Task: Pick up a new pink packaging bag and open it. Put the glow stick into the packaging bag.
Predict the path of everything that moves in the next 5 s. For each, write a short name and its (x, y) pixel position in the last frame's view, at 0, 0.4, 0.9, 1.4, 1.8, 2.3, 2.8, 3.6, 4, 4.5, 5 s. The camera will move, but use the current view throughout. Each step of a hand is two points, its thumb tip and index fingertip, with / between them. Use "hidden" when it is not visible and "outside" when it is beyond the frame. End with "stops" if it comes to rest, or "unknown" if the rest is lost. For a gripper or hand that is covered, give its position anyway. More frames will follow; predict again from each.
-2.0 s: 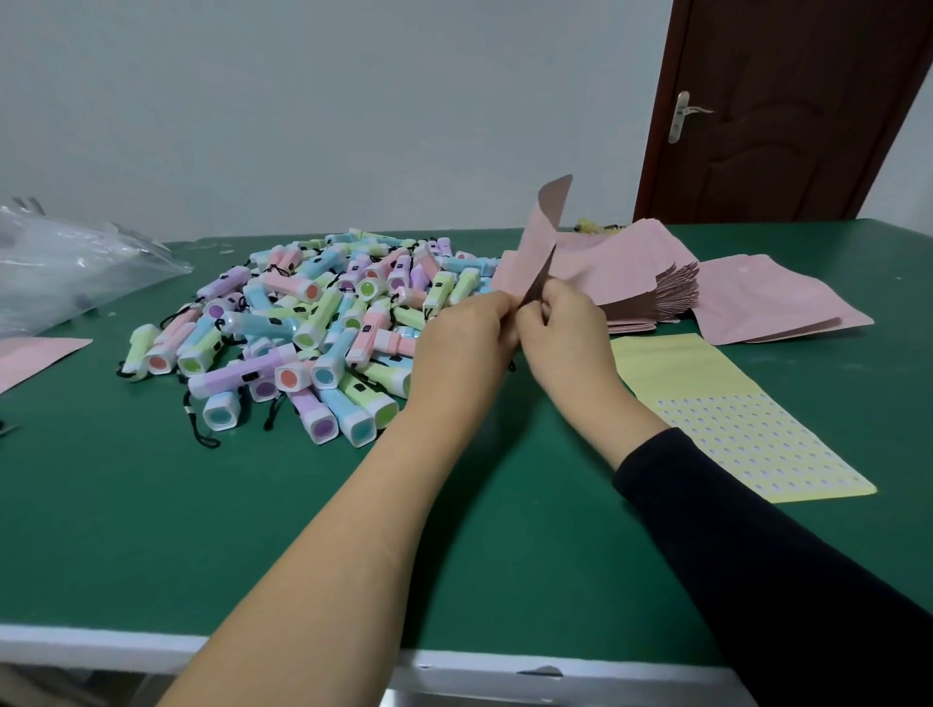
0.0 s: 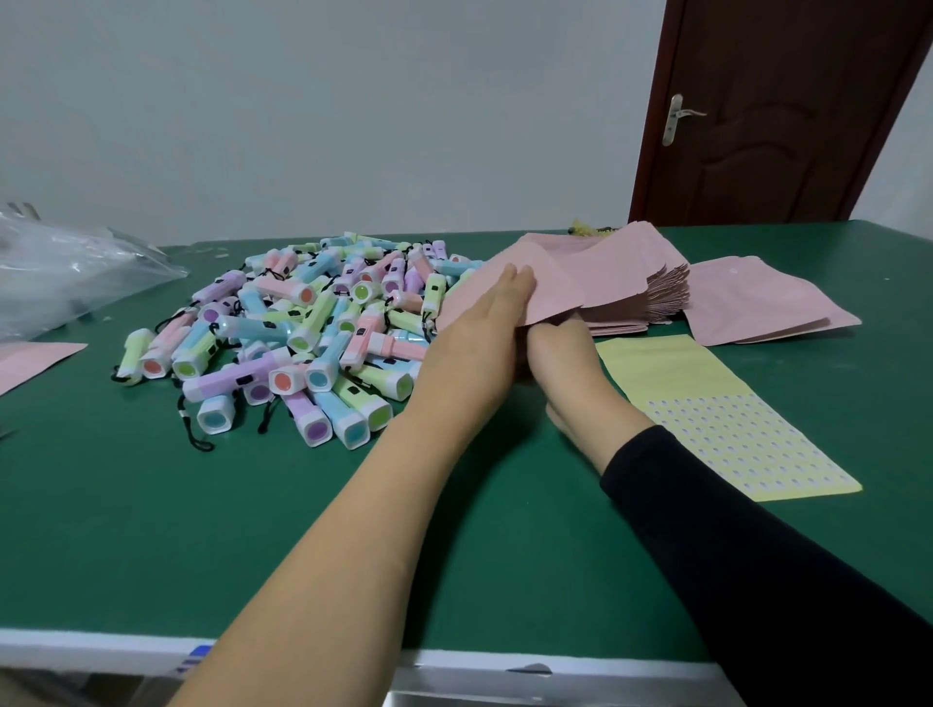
pink zip packaging bag: (513, 289) (495, 270) (499, 278) (504, 289) (506, 280) (501, 297) (496, 295) (332, 254) (343, 253) (406, 259) (411, 259)
pink glow stick: (399, 347) (399, 347) (399, 347) (399, 347) (399, 347) (399, 347) (399, 347) (399, 347) (441, 300) (502, 232) (385, 253)
left hand: (501, 323)/(522, 263) (471, 332)/(482, 267) (478, 341)/(487, 260) (462, 323)/(471, 264) (519, 286)/(538, 293) (515, 310)/(514, 318) (498, 284)/(530, 305) (304, 236)/(365, 239) (296, 241)/(372, 236) (360, 245)/(431, 246) (381, 248)/(457, 251)
right hand: (521, 318)/(526, 287) (497, 321)/(494, 250) (523, 334)/(518, 255) (557, 323)/(538, 258) (543, 325)/(511, 259) (551, 330)/(542, 249) (529, 336)/(514, 323) (438, 374)/(435, 335) (410, 355)/(420, 353) (527, 226)/(579, 206) (437, 283)/(433, 246)

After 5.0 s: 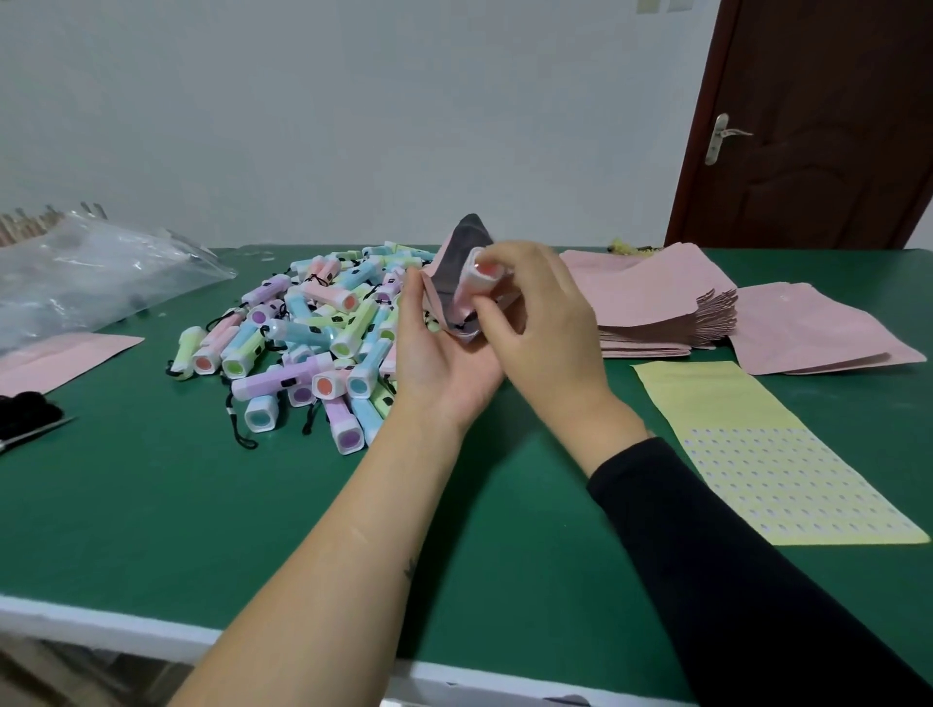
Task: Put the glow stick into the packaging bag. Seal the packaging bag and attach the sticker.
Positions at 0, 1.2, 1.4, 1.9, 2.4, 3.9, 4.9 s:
pink zip packaging bag: (459, 274) (531, 270) (530, 260) (506, 271) (540, 271) (515, 342) (513, 367)
left hand: (431, 261)/(505, 268) (439, 244)/(572, 290) (454, 263)/(496, 310) (455, 275)/(471, 286) (502, 315)/(502, 316) (503, 316)/(496, 320) (506, 343)/(496, 332)
right hand: (485, 298)/(483, 262) (594, 307)/(591, 292) (574, 288)/(565, 302) (558, 268)/(556, 304) (593, 260)/(578, 279) (527, 325)/(528, 324) (514, 347)/(518, 335)

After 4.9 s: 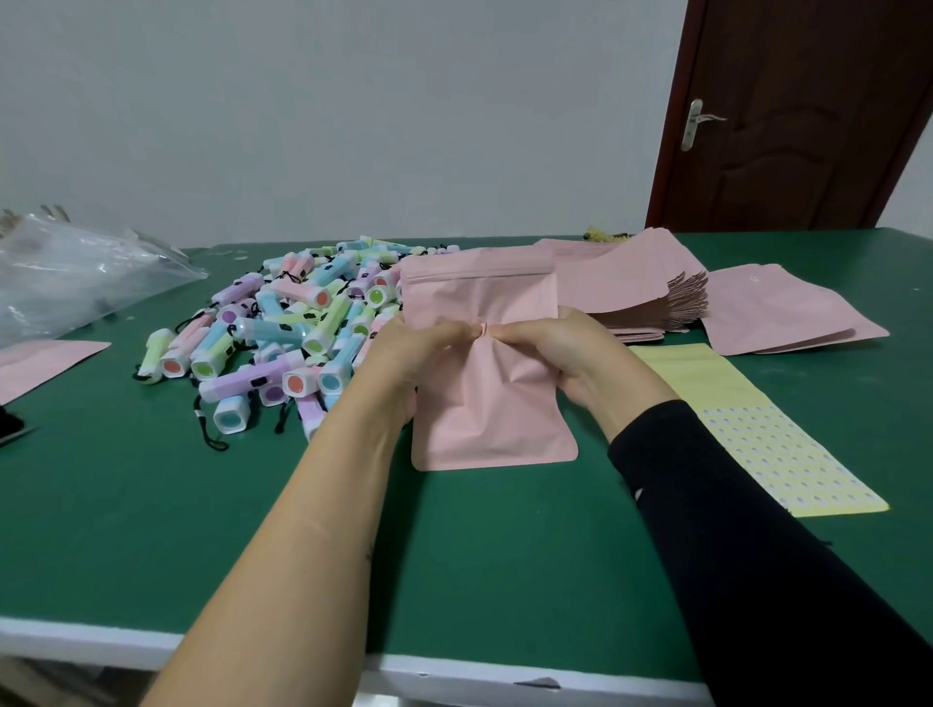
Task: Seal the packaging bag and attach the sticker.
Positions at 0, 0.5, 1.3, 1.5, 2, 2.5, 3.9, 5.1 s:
pink zip packaging bag: (487, 357) (491, 360) (496, 366) (499, 373) (496, 383) (495, 382) (524, 389) (511, 416)
left hand: (478, 334)/(469, 322) (478, 331)/(461, 315) (485, 337)/(470, 321) (483, 338)/(471, 321) (462, 339)/(455, 308) (437, 309)/(438, 303) (469, 324)/(462, 326) (486, 329)/(458, 348)
right hand: (487, 336)/(492, 325) (494, 335)/(499, 321) (487, 342)/(492, 334) (487, 353)/(495, 339) (487, 360)/(493, 342) (483, 357)/(490, 340) (508, 371)/(524, 350) (497, 393)/(499, 375)

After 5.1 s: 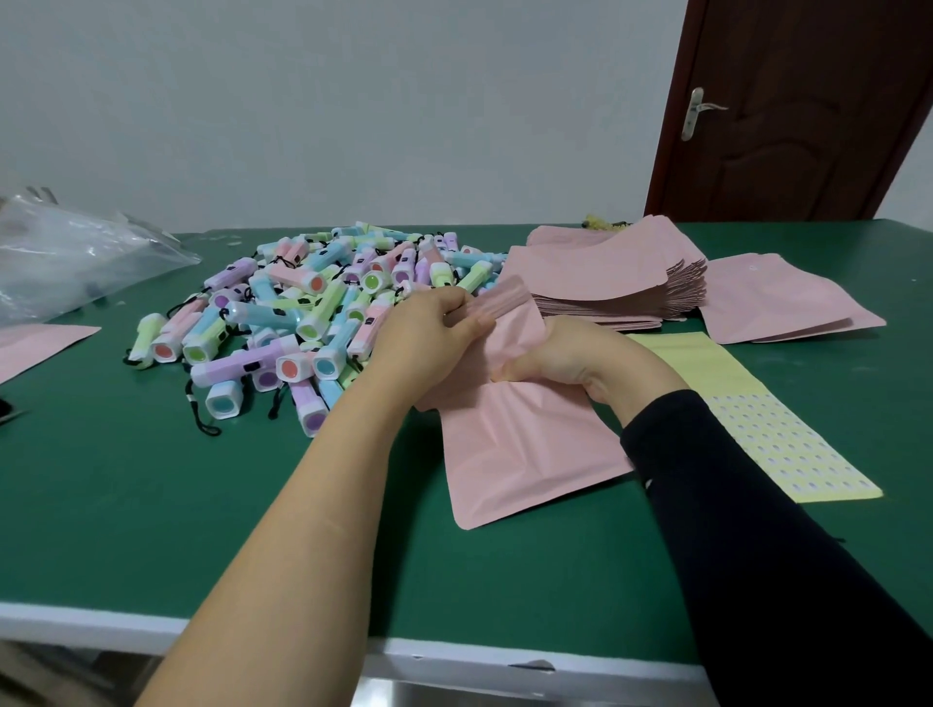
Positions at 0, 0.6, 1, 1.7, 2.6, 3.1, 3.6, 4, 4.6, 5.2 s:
pink zip packaging bag: (507, 402) (507, 410) (507, 416) (510, 403) (522, 383) (532, 371) (532, 367) (527, 364) (527, 328) (512, 328)
left hand: (483, 315)/(454, 334) (507, 298)/(502, 310) (501, 300)/(501, 309) (490, 301)/(480, 319) (469, 300)/(464, 314) (461, 304)/(455, 317) (455, 296)/(440, 329) (450, 285)/(435, 322) (495, 290)/(494, 307) (478, 325)/(487, 318)
right hand: (493, 379)/(495, 362) (491, 387)/(498, 378) (484, 387)/(490, 376) (489, 377)/(495, 363) (494, 359)/(505, 336) (506, 340)/(539, 326) (516, 332)/(541, 314) (515, 324)/(545, 300) (525, 301)/(543, 295) (559, 307)/(552, 305)

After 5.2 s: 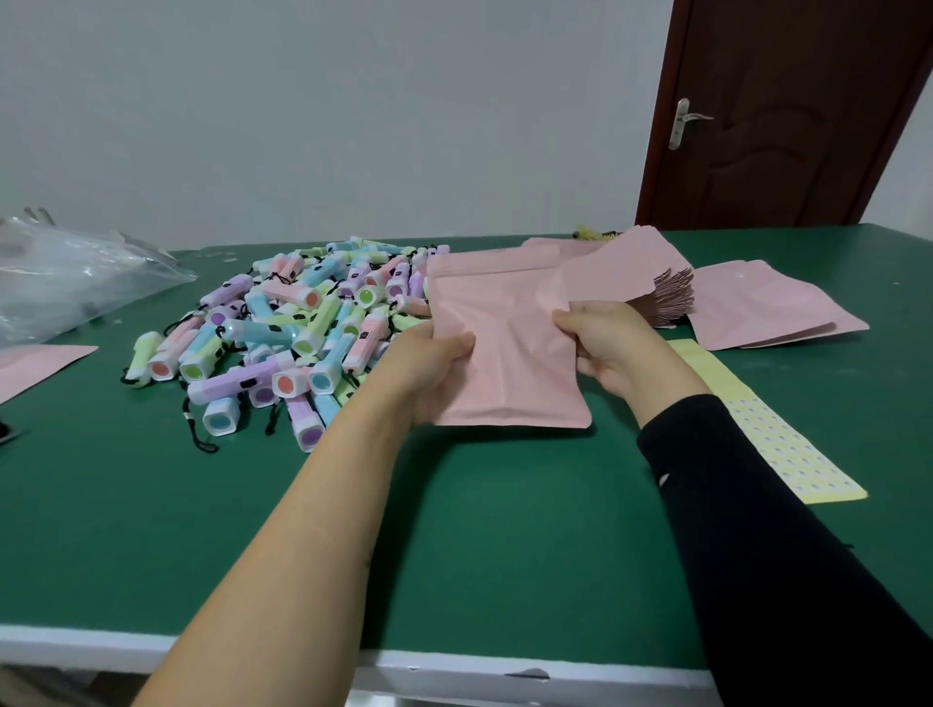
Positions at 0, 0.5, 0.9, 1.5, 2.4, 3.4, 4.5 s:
pink zip packaging bag: (504, 340) (480, 366) (486, 366) (472, 363) (472, 363) (470, 363) (503, 303)
yellow sticker sheet: (739, 417) (739, 417) (720, 425) (675, 410) (678, 411) (662, 393) (662, 393)
small round white sticker: hidden hidden hidden hidden (608, 380) (604, 360) (549, 320)
left hand: (470, 338)/(479, 330) (449, 334)/(431, 311) (470, 336)/(480, 321) (609, 388)/(605, 356) (606, 387)/(588, 356) (537, 376)/(510, 349) (452, 277)/(473, 281)
right hand: (550, 318)/(543, 317) (586, 330)/(574, 311) (674, 417)/(634, 378) (606, 392)/(601, 363) (604, 391)/(601, 376) (609, 352)/(603, 351) (542, 328)/(533, 318)

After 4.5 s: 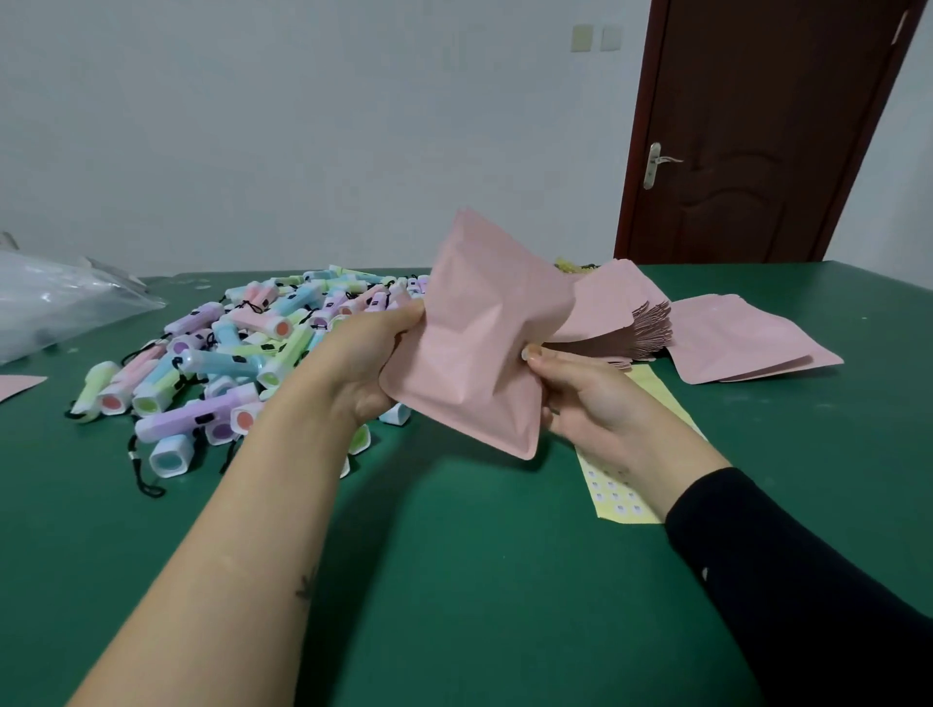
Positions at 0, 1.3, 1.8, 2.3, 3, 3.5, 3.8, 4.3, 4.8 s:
pink zip packaging bag: (478, 335) (466, 430) (468, 423) (487, 409) (477, 394) (461, 376) (489, 336) (465, 314) (439, 336)
small round white sticker: (526, 353) (498, 376) hidden hidden (506, 348) (482, 322) (520, 293) (477, 265) (425, 280)
left hand: (427, 308)/(448, 312) (445, 379)/(460, 359) (442, 374)/(457, 356) (438, 374)/(454, 346) (465, 377)/(470, 371) (445, 357)/(444, 352) (469, 387)/(469, 369) (461, 377)/(456, 353) (398, 315)/(395, 316)
right hand: (519, 361)/(510, 350) (503, 364)/(490, 372) (500, 360)/(503, 316) (505, 363)/(519, 373) (509, 346)/(507, 352) (475, 383)/(476, 382) (504, 357)/(504, 351) (503, 357)/(503, 343) (488, 377)/(486, 359)

